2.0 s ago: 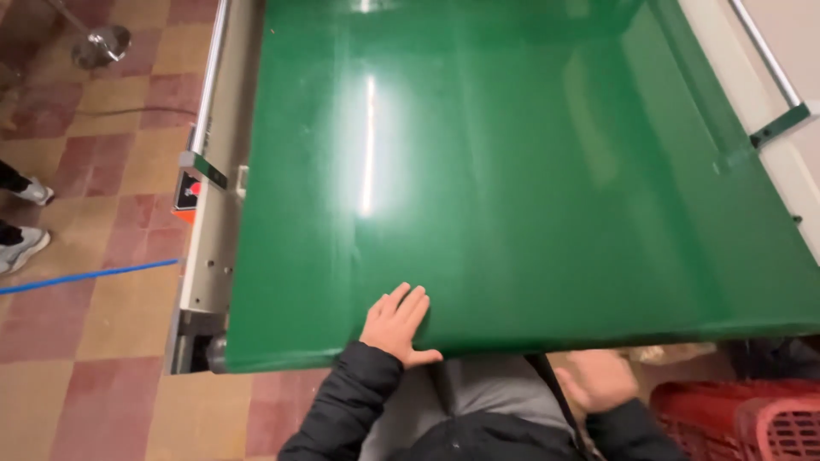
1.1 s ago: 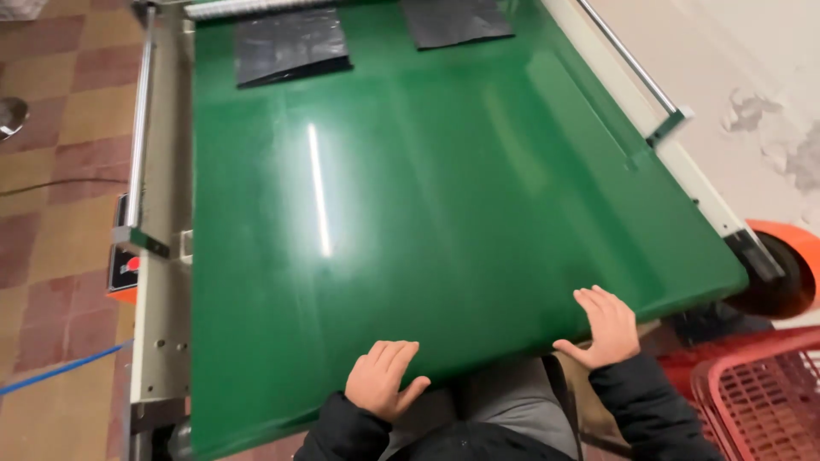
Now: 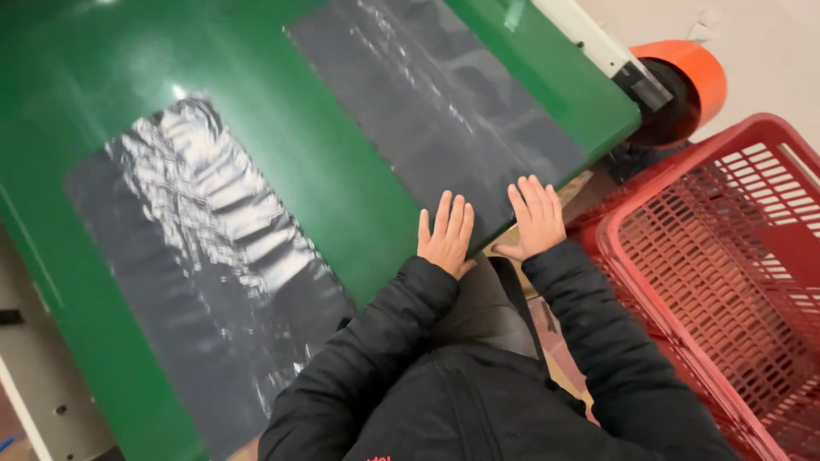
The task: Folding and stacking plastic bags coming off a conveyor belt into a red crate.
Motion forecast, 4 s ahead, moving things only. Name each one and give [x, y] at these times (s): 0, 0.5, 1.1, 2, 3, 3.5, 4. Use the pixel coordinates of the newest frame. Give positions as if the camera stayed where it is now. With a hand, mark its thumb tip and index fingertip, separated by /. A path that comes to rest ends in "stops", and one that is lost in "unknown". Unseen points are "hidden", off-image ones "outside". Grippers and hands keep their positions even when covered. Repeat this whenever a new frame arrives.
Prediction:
dark gray plastic bag: [433, 113] [417, 160] [389, 145] [392, 142] [412, 149] [453, 202] [454, 166]
left hand: [470, 262]/[467, 206] [392, 283]/[394, 272] [311, 140]/[302, 146] [318, 134]/[358, 132] unknown
right hand: [497, 246]/[512, 186] [540, 238]/[526, 228] [403, 59]/[406, 55] [405, 65]/[405, 58] [412, 211]/[404, 189] [483, 252]/[468, 241] [471, 207]/[482, 191]

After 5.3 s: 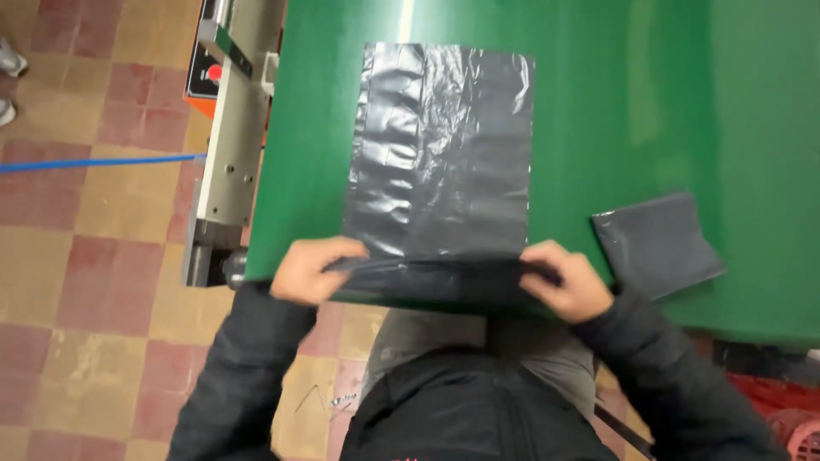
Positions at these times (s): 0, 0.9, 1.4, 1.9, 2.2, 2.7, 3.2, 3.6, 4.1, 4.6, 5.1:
dark gray plastic bag: [657, 246] [657, 246] [657, 246] [657, 246] [657, 246] [657, 246] [658, 199] [631, 200] outside [759, 407] hidden
dark gray plastic bag: [442, 173] [440, 122] [437, 142] [448, 133] [441, 183] [444, 171] [651, 185] [629, 190] outside [784, 410] [805, 398]
left hand: [348, 267]/[361, 249] [425, 107]/[423, 85] [327, 99]/[370, 108] [391, 171]/[394, 165] [424, 166]/[428, 181] [426, 146]/[407, 143] [627, 152]/[612, 140] [631, 171]/[623, 139] [669, 267]/[710, 241] [507, 267]/[504, 251] [494, 271]/[494, 283]
right hand: [522, 278]/[521, 260] [474, 72]/[481, 56] [493, 148]/[491, 144] [466, 185]/[460, 158] [445, 225]/[442, 215] [461, 195]/[462, 194] [680, 197]/[752, 185] [664, 196]/[732, 173] outside [808, 429]/[818, 439] outside

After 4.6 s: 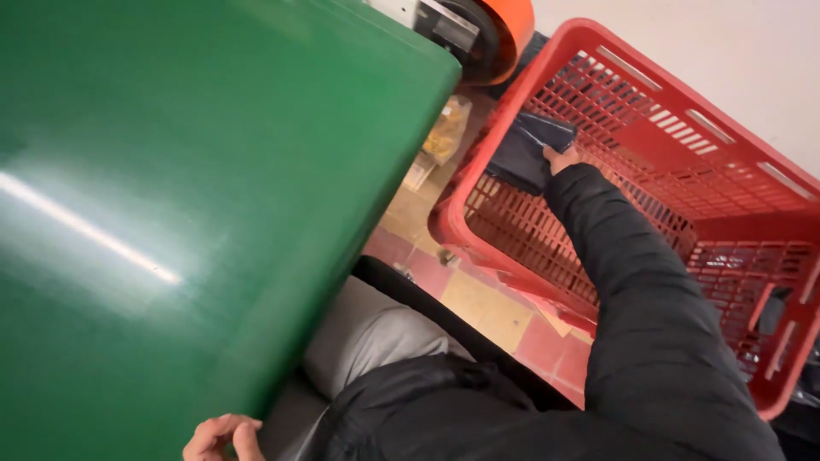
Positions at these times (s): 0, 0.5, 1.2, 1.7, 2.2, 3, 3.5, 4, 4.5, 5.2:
dark gray plastic bag: [528, 150] [496, 148] stops
dark gray plastic bag: hidden hidden outside outside outside [44, 415] [24, 448] outside [71, 460] [76, 454]
left hand: [242, 422]/[220, 424] [227, 456]/[242, 458] outside outside outside outside [24, 460]/outside outside outside outside
right hand: [546, 144]/[560, 135] [553, 77]/[557, 72] [258, 446]/[184, 432] outside outside [1, 320]/outside outside [90, 437]/[76, 451] outside [171, 422]/[161, 422]

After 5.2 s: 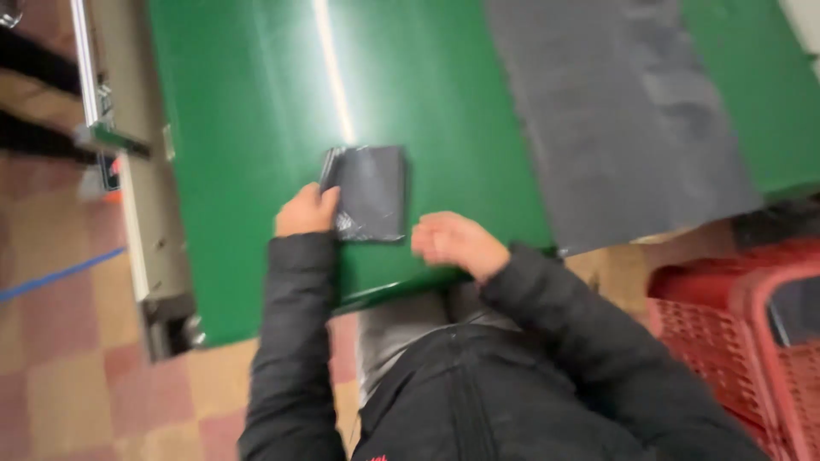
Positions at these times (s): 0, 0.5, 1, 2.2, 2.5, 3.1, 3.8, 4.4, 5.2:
dark gray plastic bag: [365, 193] [350, 209] [350, 209] [350, 209] [350, 209] [350, 209] [350, 209] [350, 209] [394, 199]
dark gray plastic bag: [621, 115] [621, 115] [553, 132] [532, 111] [535, 115] [547, 163] [561, 165] [557, 178] [386, 189]
left hand: [332, 187]/[314, 202] [572, 251]/[597, 198] [538, 238]/[544, 224] [537, 151]/[531, 114] [507, 109]/[515, 111] [493, 177]/[476, 139] [516, 225]/[513, 221] [531, 162]/[504, 152] [373, 177]/[343, 168]
right hand: [439, 237]/[425, 230] [597, 247]/[586, 240] [670, 237]/[721, 204] [578, 41]/[590, 20] [601, 51]/[602, 38] [608, 197]/[599, 180] [529, 234]/[526, 204] [582, 186]/[576, 181] [406, 191]/[420, 170]

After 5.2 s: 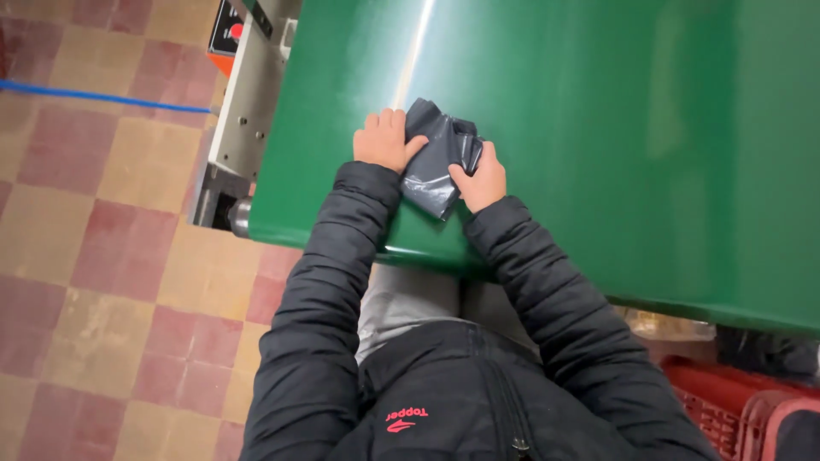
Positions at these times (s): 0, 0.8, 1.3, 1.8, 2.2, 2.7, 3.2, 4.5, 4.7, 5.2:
dark gray plastic bag: [438, 166] [578, 250] [733, 388] hidden hidden hidden hidden hidden hidden hidden
dark gray plastic bag: [436, 154] [615, 250] [757, 387] [797, 384] stops
dark gray plastic bag: hidden hidden hidden hidden [432, 11] [432, 11] [439, 147] [425, 109] [422, 115] [411, 157]
left hand: [426, 138]/[400, 119] [554, 243]/[566, 226] [464, 231]/[446, 241] [457, 257]/[443, 257] [474, 277]/[467, 233] [387, 268]/[376, 208] [355, 258]/[358, 246] [428, 113]/[418, 77] [389, 88]/[404, 82] [337, 162]/[316, 129]
right hand: [454, 163]/[473, 147] [637, 286]/[663, 250] [718, 401]/[726, 408] outside/[819, 425] [524, 258]/[545, 201] [464, 275]/[464, 215] [507, 285]/[499, 267] [471, 63]/[476, 43] [475, 68]/[471, 56] [470, 175]/[464, 169]

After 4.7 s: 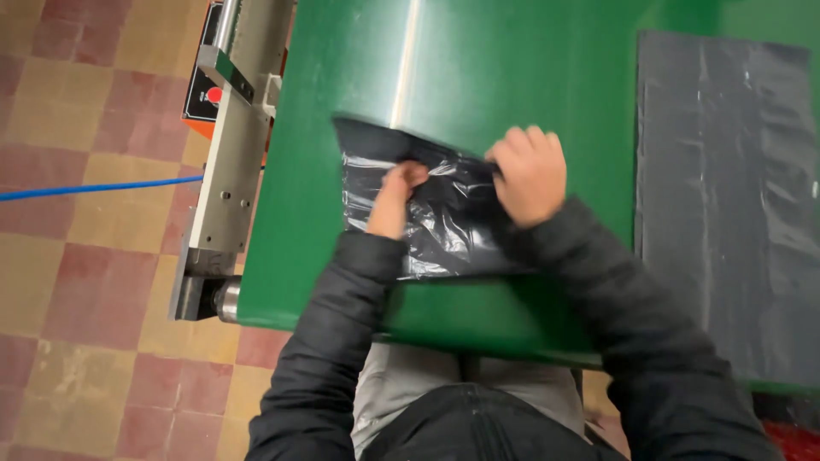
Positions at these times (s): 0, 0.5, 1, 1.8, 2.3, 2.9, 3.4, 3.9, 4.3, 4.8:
dark gray plastic bag: [436, 202] [427, 257] [467, 278] [391, 252] [370, 256] stops
dark gray plastic bag: [728, 205] [728, 205] [728, 205] [728, 205] [728, 205] [674, 197] [632, 300] [580, 213] [574, 208] [575, 223]
left hand: [398, 183]/[413, 166] [346, 281]/[320, 244] [434, 332]/[431, 329] [438, 274]/[412, 244] [641, 365]/[681, 315] [629, 327]/[635, 324] [557, 423]/[568, 406] [511, 191]/[489, 187] [507, 184]/[491, 173] [522, 196]/[549, 190]
right hand: [496, 165]/[492, 156] [497, 292]/[491, 288] [449, 354]/[437, 332] [633, 371]/[620, 364] [682, 372]/[663, 356] [753, 295]/[811, 300] outside/[748, 434] [680, 168]/[687, 155] [654, 153]/[668, 138] [671, 209]/[676, 195]

